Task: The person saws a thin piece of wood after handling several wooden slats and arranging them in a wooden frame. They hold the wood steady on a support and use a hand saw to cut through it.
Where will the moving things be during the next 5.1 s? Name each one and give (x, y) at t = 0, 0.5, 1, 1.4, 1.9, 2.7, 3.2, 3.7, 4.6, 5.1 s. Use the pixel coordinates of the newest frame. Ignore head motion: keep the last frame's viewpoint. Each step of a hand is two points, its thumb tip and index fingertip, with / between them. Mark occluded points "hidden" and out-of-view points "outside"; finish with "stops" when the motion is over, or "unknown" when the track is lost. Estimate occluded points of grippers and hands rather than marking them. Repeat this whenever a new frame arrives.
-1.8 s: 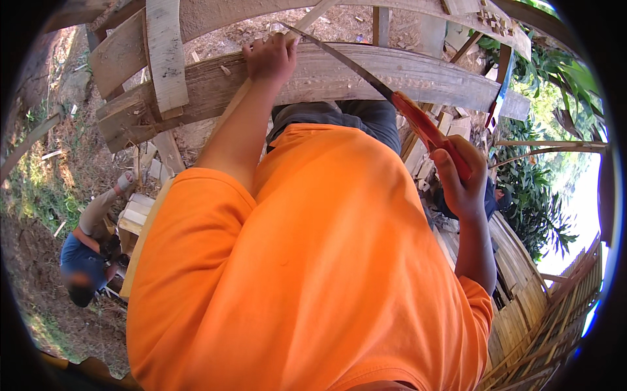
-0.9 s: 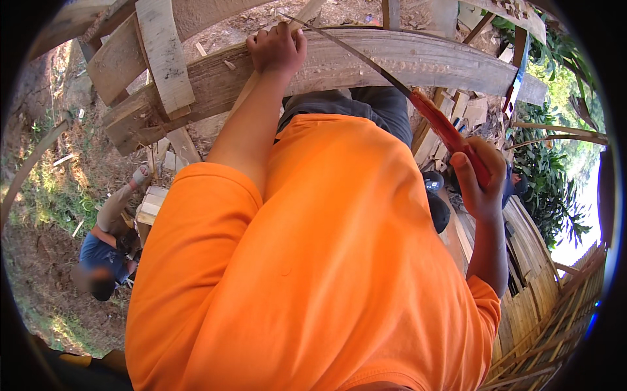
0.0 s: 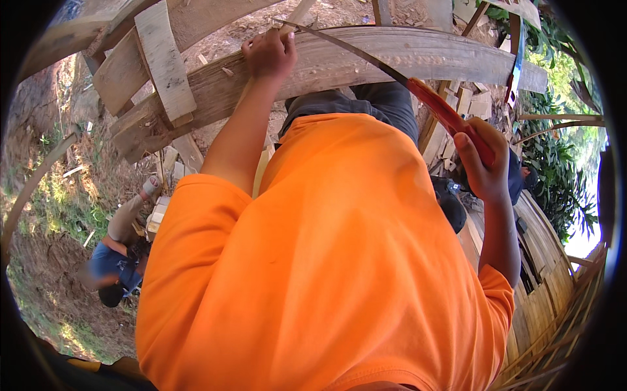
red-handled hand saw with blue blade: (406, 82) (407, 88) (417, 91) (415, 107) (393, 86) (388, 86) (390, 87) (382, 90) (401, 69) (370, 57)
thin wooden slat: (253, 80) (254, 83) (266, 64) (266, 83) (263, 84) (264, 83) (263, 82) (264, 81) (298, 22) (262, 89)
left hand: (290, 35)/(279, 37) (290, 35)/(280, 35) (289, 31)/(275, 29) (298, 35)/(286, 27) (302, 34)/(289, 32) stops
right hand: (457, 132)/(463, 143) (457, 142)/(459, 150) (473, 162)/(462, 161) (457, 163)/(453, 164) (430, 132)/(437, 138) (423, 134)/(436, 139) (422, 137)/(434, 141) (415, 137)/(425, 144) (424, 121)/(436, 124) (422, 107)/(443, 118)

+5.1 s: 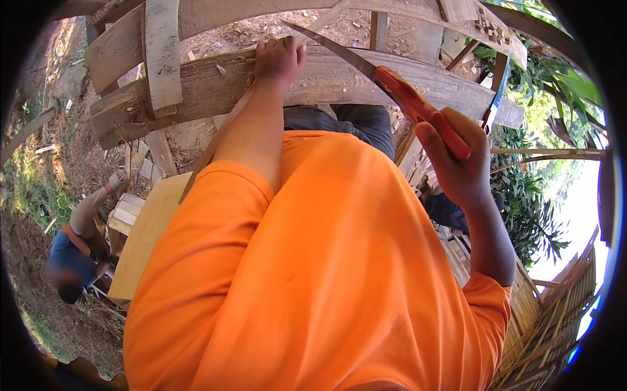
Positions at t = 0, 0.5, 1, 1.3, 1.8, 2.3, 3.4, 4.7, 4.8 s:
red-handled hand saw with blue blade: (375, 75) (359, 64) (365, 69) (361, 70) (371, 70) (356, 60) (359, 78) (364, 83) (365, 84)
right hand: (416, 126)/(432, 139) (401, 117)/(416, 123) (405, 126)/(422, 133) (401, 130)/(422, 138) (401, 128)/(419, 141) (388, 107)/(408, 121) (385, 120)/(405, 131) (387, 127)/(403, 135) (387, 129)/(404, 137)

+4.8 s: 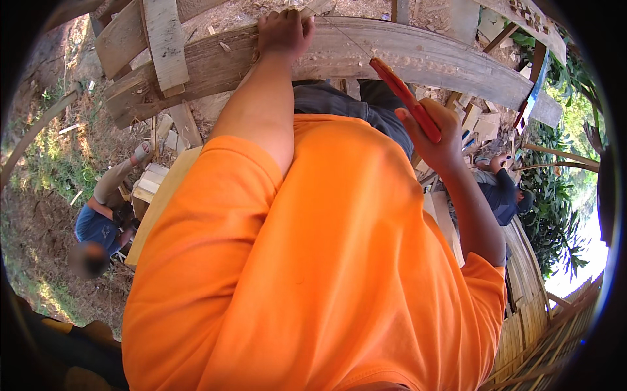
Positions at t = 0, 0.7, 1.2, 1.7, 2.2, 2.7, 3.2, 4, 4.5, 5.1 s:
red-handled hand saw with blue blade: (371, 60) (330, 12) (333, 20) (514, 38) outside outside stops
red-handled hand saw with long dark blade: (533, 95) (533, 95) (533, 95) (533, 95) (533, 95) (533, 95) (529, 92) (487, 60) (382, 37) (378, 46)
thin wooden slat: (253, 70) (257, 70) (260, 70) (304, 14) (277, 17) (257, 23) (251, 26) (263, 67) (262, 72) (262, 74)
left hand: (309, 21)/(294, 20) (312, 20)/(298, 21) (315, 20)/(302, 18) (309, 20)/(295, 21) (284, 21)/(272, 20) (266, 21)/(249, 25) (264, 21)/(251, 24) (303, 21)/(286, 16) (302, 21)/(283, 14) (303, 21)/(290, 20)
right hand: (399, 112)/(419, 123) (371, 53)/(398, 69) (371, 71)/(401, 89) (512, 126)/(486, 101) (400, 23)/(407, 19) (475, 50)/(472, 49) (507, 116)/(513, 117) (551, 169)/(537, 158) (421, 78)/(436, 90) (415, 94)/(440, 109)

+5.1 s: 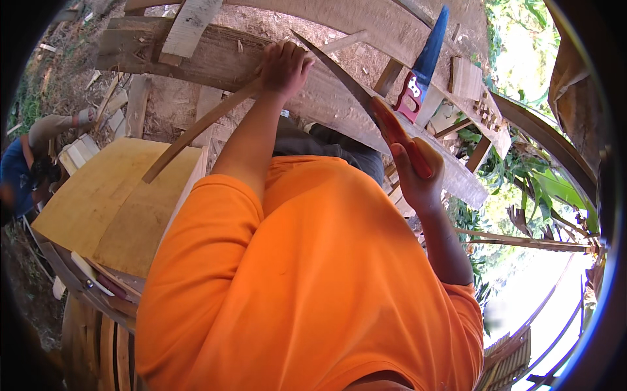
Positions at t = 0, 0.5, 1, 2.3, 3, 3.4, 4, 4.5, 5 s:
red-handled hand saw with long dark blade: (370, 104) (382, 113) (356, 86) (336, 62) (340, 61) (346, 71) (452, 91) (447, 104) (433, 106)
thin wooden slat: (253, 88) (252, 89) (254, 87) (254, 89) (235, 97) (242, 98) (275, 80) (170, 27) (226, 43)
thin curved wooden slat: hidden hidden hidden hidden (235, 98) (242, 99) (274, 79) (166, 26) (181, 20)
left hand: (311, 60)/(303, 54) (310, 61)/(302, 54) (310, 59)/(302, 52) (308, 61)/(302, 52) (225, 114)/(216, 105) (231, 113)/(225, 110) (253, 93)/(259, 105) (169, 31)/(165, 35) (223, 62)/(212, 49)
right hand: (392, 146)/(405, 163) (406, 161)/(413, 176) (378, 122)/(391, 139) (349, 89)/(359, 98) (365, 86)/(365, 94) (372, 103)/(377, 114) (473, 163)/(459, 169) (464, 166)/(450, 172) (451, 166)/(440, 175)

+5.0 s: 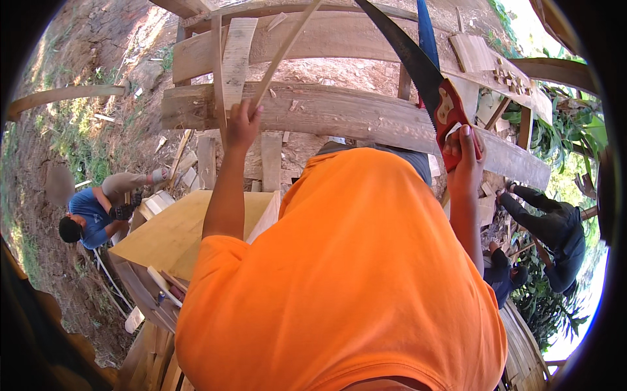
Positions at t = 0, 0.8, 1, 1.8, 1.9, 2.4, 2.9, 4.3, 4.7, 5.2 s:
red-handled hand saw with long dark blade: (429, 82) (410, 78) (411, 77) (423, 87) (426, 87) (416, 87) (399, 118) (430, 107) (410, 109) (404, 116)
thin wooden slat: (260, 93) (247, 97) (234, 87) (239, 59) (251, 68) (302, 100) (314, 79) (319, 87) (311, 90) (313, 86)
thin curved wooden slat: (219, 83) (222, 89) (239, 98) (234, 61) (237, 63) (231, 69) stops
left hand: (262, 108)/(251, 100) (244, 108)/(236, 103) (243, 102)/(237, 99) (244, 61)/(242, 55) (256, 72)/(254, 71) (302, 108)/(299, 101) (317, 92)/(307, 79) (338, 78)/(326, 67) (323, 85)/(316, 78) (319, 89)/(317, 82)
right hand: (464, 126)/(458, 140) (454, 117)/(451, 134) (455, 119)/(450, 135) (457, 130)/(451, 148) (459, 131)/(452, 149) (450, 125)/(443, 139) (436, 152)/(440, 160) (477, 153)/(473, 166) (456, 148)/(455, 158) (448, 149)/(447, 161)

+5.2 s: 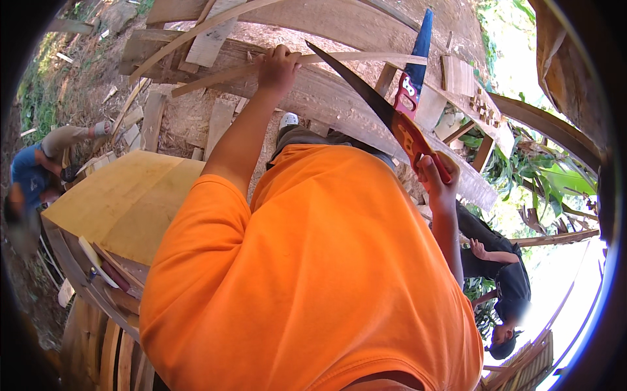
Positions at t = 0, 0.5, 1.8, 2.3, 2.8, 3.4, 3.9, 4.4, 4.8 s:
red-handled hand saw with long dark blade: (388, 114) (385, 119) (367, 67) (373, 67) (375, 53) (329, 48) (355, 60) (413, 84) (367, 61)
thin wooden slat: (294, 61) (308, 63) (314, 60) (307, 67) stops
left hand: (300, 65)/(299, 57) (313, 66)/(307, 59) (318, 62)/(307, 62) (316, 63)/(305, 61) (315, 64)/(302, 61) (310, 61)/(300, 58) stops
right hand: (425, 157)/(419, 167) (418, 162)/(412, 172) (406, 95)/(427, 108) (406, 95)/(426, 103) (406, 75)/(425, 88) (348, 63)/(364, 70) (382, 78)/(403, 85) (449, 117)/(461, 122) (392, 80)/(408, 92)

